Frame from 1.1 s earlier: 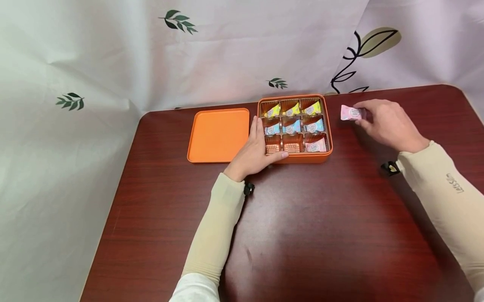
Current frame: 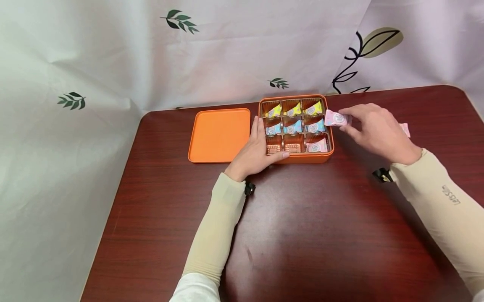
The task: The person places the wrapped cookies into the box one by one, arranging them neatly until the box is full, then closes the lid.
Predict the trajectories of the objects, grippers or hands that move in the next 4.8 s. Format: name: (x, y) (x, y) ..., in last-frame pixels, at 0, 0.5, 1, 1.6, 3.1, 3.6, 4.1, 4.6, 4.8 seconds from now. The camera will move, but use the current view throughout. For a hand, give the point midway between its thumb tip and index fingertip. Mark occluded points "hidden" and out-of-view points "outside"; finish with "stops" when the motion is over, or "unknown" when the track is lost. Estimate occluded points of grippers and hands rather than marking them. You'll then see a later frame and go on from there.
pink wrapped cookie: (337, 119) (326, 126) (316, 132) (306, 140) (296, 145) stops
right hand: (342, 119) (330, 126) (319, 135) (308, 139) (294, 145) stops

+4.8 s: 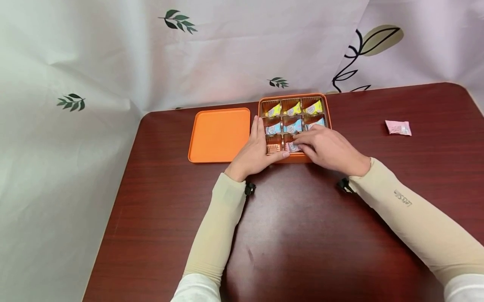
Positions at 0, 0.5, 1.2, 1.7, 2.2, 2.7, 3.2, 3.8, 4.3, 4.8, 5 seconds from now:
pink wrapped cookie: (398, 128) (398, 128) (398, 128) (398, 128) (398, 128) (398, 128) (398, 128) (394, 127) (394, 127) (389, 124) (385, 124)
right hand: (294, 145) (300, 142) (323, 135) (347, 131) (365, 130) (379, 127) (387, 127) (386, 127) (386, 126) (381, 122) (378, 123)

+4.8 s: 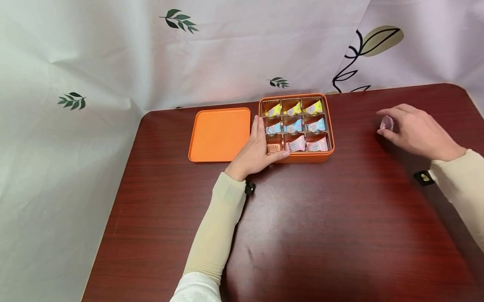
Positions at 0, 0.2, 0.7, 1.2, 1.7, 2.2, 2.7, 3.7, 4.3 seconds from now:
pink wrapped cookie: (389, 124) (385, 124) (378, 123) (369, 122) (364, 119) (354, 120) (338, 124) (309, 131) (294, 139)
right hand: (381, 122) (378, 123) (376, 123) (374, 123) (371, 121) (363, 121) (347, 125) (315, 133) (298, 141)

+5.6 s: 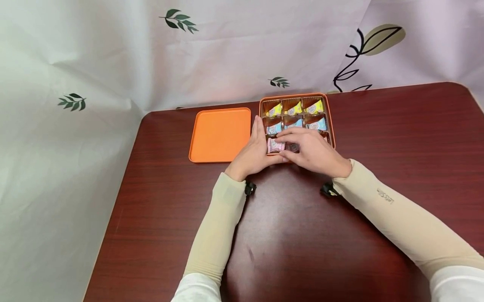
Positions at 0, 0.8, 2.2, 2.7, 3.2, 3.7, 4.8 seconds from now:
left hand: (271, 136) (271, 137) (272, 137) (272, 137) (271, 137) (259, 136) (209, 132)
right hand: (275, 146) (270, 146) (273, 145) (273, 147) (273, 144) (268, 139) (230, 150)

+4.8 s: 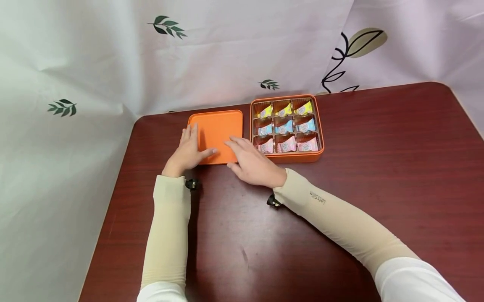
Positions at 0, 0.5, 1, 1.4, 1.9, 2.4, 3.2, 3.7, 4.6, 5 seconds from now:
orange box lid: (215, 138) (215, 138) (215, 137) (214, 138) (210, 138) (206, 133) (220, 123) (231, 114) (250, 103) (257, 96)
left hand: (201, 135) (194, 135) (192, 136) (192, 134) (188, 133) (183, 130) (196, 121) (204, 115) (218, 106) (225, 104)
right hand: (221, 152) (216, 151) (216, 153) (218, 149) (215, 147) (213, 145) (234, 132) (253, 118) (282, 101) (290, 94)

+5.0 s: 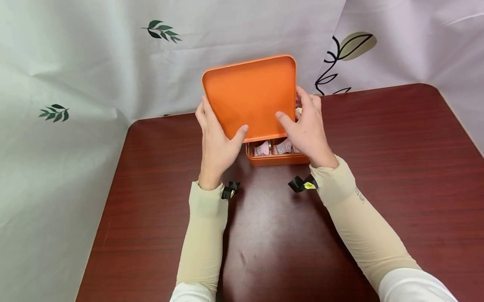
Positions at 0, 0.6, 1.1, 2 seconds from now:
orange box lid: (252, 99) (258, 90) (266, 89) hidden
left hand: (220, 107) (227, 102) (232, 98) unknown
right hand: (285, 97) (293, 87) (297, 86) unknown

